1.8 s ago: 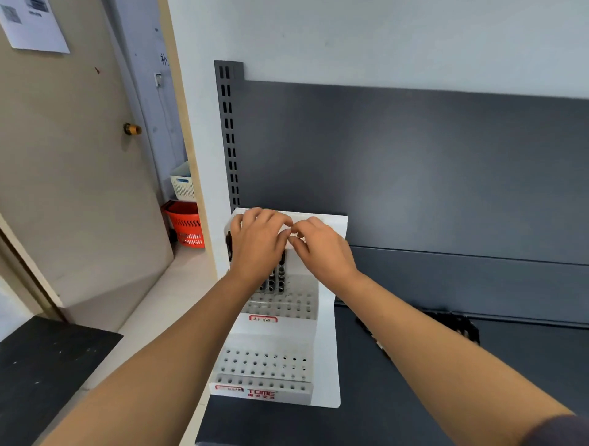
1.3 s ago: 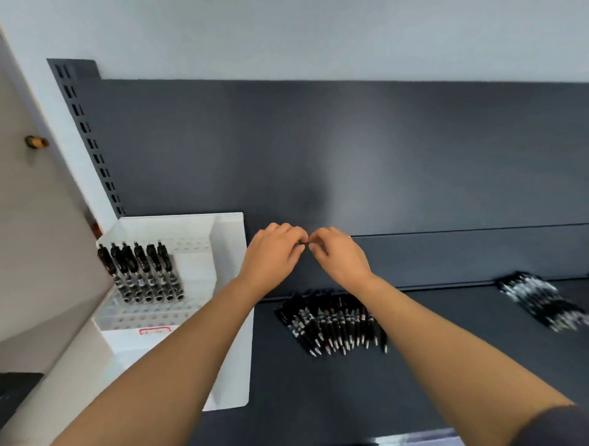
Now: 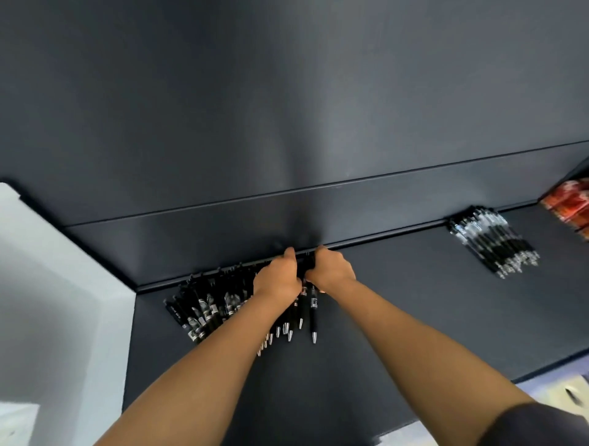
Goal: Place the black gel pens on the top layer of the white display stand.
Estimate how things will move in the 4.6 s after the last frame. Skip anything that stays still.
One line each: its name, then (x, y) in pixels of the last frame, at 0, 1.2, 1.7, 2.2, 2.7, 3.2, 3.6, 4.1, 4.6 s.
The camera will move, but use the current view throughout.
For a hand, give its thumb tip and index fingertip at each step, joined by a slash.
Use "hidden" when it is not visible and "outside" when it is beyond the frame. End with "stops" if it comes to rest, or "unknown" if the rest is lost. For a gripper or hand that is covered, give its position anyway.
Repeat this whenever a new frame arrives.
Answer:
black gel pen: (301, 302) (99, 416) outside outside outside outside outside hidden hidden
black gel pen: (313, 305) (154, 389) outside outside outside outside outside hidden hidden
left hand: (294, 275)/(289, 247) (119, 325)/(103, 279) outside outside outside outside (7, 227)/(21, 208) (272, 271)/(274, 264) (293, 280)/(293, 267)
right hand: (311, 273)/(315, 266) (175, 284)/(158, 296) outside outside outside outside (85, 236)/(100, 227) (316, 265)/(308, 266) (313, 270)/(303, 268)

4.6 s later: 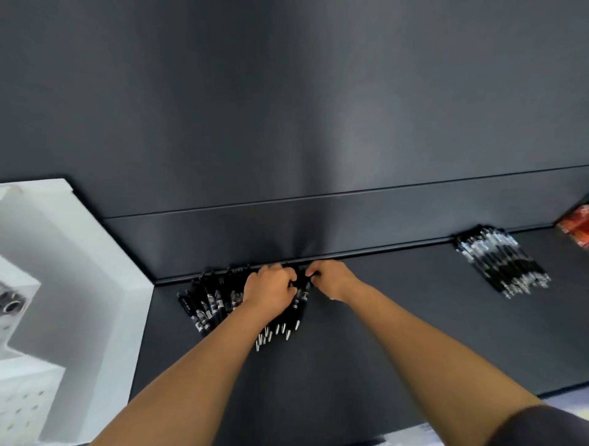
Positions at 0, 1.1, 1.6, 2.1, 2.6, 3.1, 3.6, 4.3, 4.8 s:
black gel pen: hidden (288, 247) (68, 308) outside outside outside outside outside hidden
black gel pen: (303, 302) (307, 275) (109, 290) outside outside outside stops
left hand: (294, 282)/(296, 271) (289, 248)/(286, 236) (62, 262)/(61, 234) outside outside outside outside outside (105, 224)/(106, 221)
right hand: (315, 275)/(306, 273) (305, 240)/(305, 240) (107, 240)/(88, 240) outside outside outside outside (14, 243)/(16, 217) (146, 237)/(147, 217)

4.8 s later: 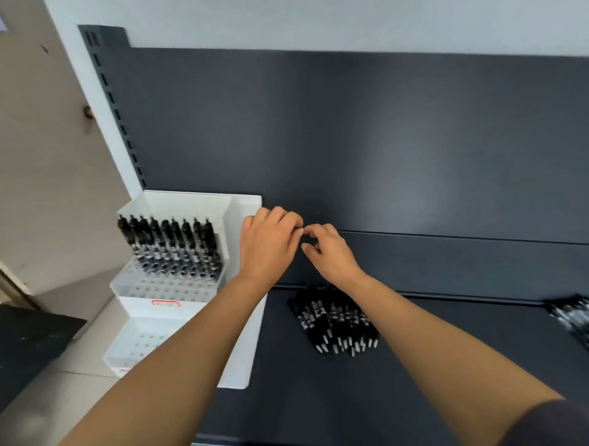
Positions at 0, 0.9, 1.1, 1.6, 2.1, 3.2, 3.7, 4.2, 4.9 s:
black gel pen: hidden (371, 329) (370, 332) (391, 302) (375, 278) (166, 229) (186, 242) (196, 247) hidden
black gel pen: hidden (384, 330) (401, 334) (415, 319) (400, 311) (200, 245) (207, 252) (206, 251) hidden
left hand: (298, 226)/(296, 225) (377, 308)/(371, 295) (385, 306)/(372, 292) (398, 292)/(390, 288) (380, 278)/(380, 270) (167, 213)/(165, 183) (189, 230)/(194, 210) (190, 217)/(195, 205) (357, 289)/(356, 290)
right hand: (303, 243)/(302, 230) (383, 310)/(383, 312) (398, 315)/(394, 306) (417, 304)/(414, 286) (392, 276)/(389, 273) (197, 210)/(195, 206) (200, 222)/(201, 218) (201, 216)/(206, 211) (384, 292)/(377, 294)

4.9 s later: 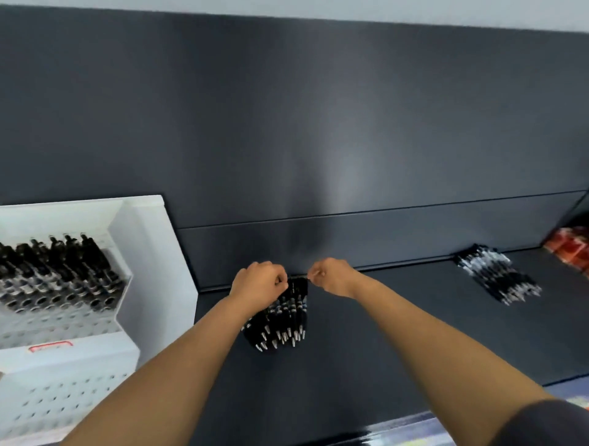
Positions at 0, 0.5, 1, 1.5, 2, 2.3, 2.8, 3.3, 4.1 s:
black gel pen: hidden hidden (298, 307) (298, 244) (189, 235) (37, 245) outside (7, 268) (28, 282)
black gel pen: hidden (307, 318) (325, 305) (317, 259) (205, 266) (90, 278) (25, 277) (28, 269) (50, 279)
left hand: (286, 280)/(287, 280) (296, 297)/(288, 277) (300, 290)/(298, 282) (299, 243)/(298, 224) (186, 228)/(188, 216) (40, 238)/(37, 199) outside (7, 245)/outside (14, 257)/(23, 235)
right hand: (314, 277)/(308, 279) (308, 297)/(305, 295) (323, 292)/(321, 267) (312, 239)/(310, 236) (198, 223)/(195, 236) (78, 230)/(91, 247) (18, 227)/(43, 256) (6, 221)/(32, 245) (25, 241)/(51, 243)

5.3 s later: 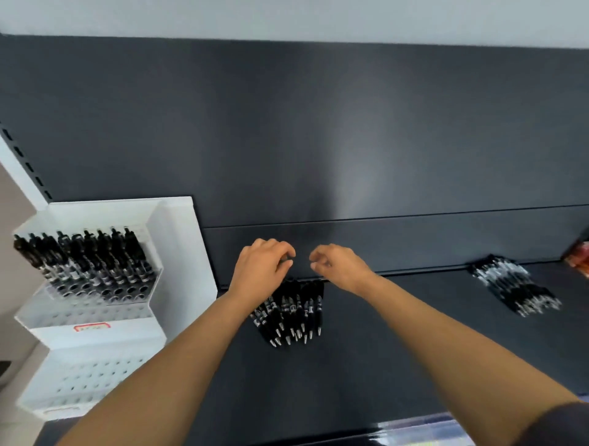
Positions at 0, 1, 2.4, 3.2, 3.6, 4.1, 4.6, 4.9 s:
black gel pen: hidden (312, 316) (297, 262) (46, 288) (10, 257) (36, 256) (50, 273) (50, 274)
black gel pen: hidden (340, 318) (314, 279) (91, 298) (46, 270) (67, 266) (68, 270) (65, 272)
left hand: (291, 256)/(294, 251) (312, 291)/(310, 287) (299, 255)/(304, 251) (50, 280)/(46, 262) (4, 236)/outside (33, 234)/(27, 205) (40, 240)/(53, 234) (40, 238)/(50, 236)
right hand: (312, 263)/(310, 259) (329, 299)/(329, 296) (308, 253)/(309, 258) (96, 247)/(94, 260) (31, 230)/(43, 241) (48, 232)/(69, 231) (52, 238)/(67, 236) (49, 236)/(64, 233)

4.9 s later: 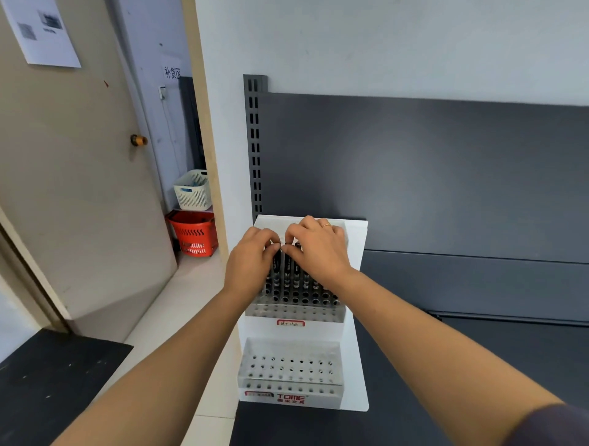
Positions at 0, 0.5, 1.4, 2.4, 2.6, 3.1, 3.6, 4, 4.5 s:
black gel pen: hidden hidden hidden hidden hidden (460, 309) (443, 283) (363, 266) (262, 252)
black gel pen: hidden hidden hidden (478, 357) (481, 355) (483, 331) (459, 300) (388, 296) (285, 263)
left hand: (275, 241)/(277, 240) (357, 238)/(360, 236) (445, 321)/(440, 317) (443, 325)/(424, 315) (446, 326)/(430, 321) (465, 298)/(460, 296) (444, 279)/(447, 279) (366, 265)/(363, 243) (257, 235)/(252, 215)
right hand: (283, 240)/(287, 239) (363, 238)/(363, 237) (474, 322)/(463, 321) (461, 336)/(454, 330) (468, 339)/(460, 321) (465, 305)/(477, 312) (458, 276)/(451, 277) (392, 254)/(393, 267) (285, 230)/(284, 238)

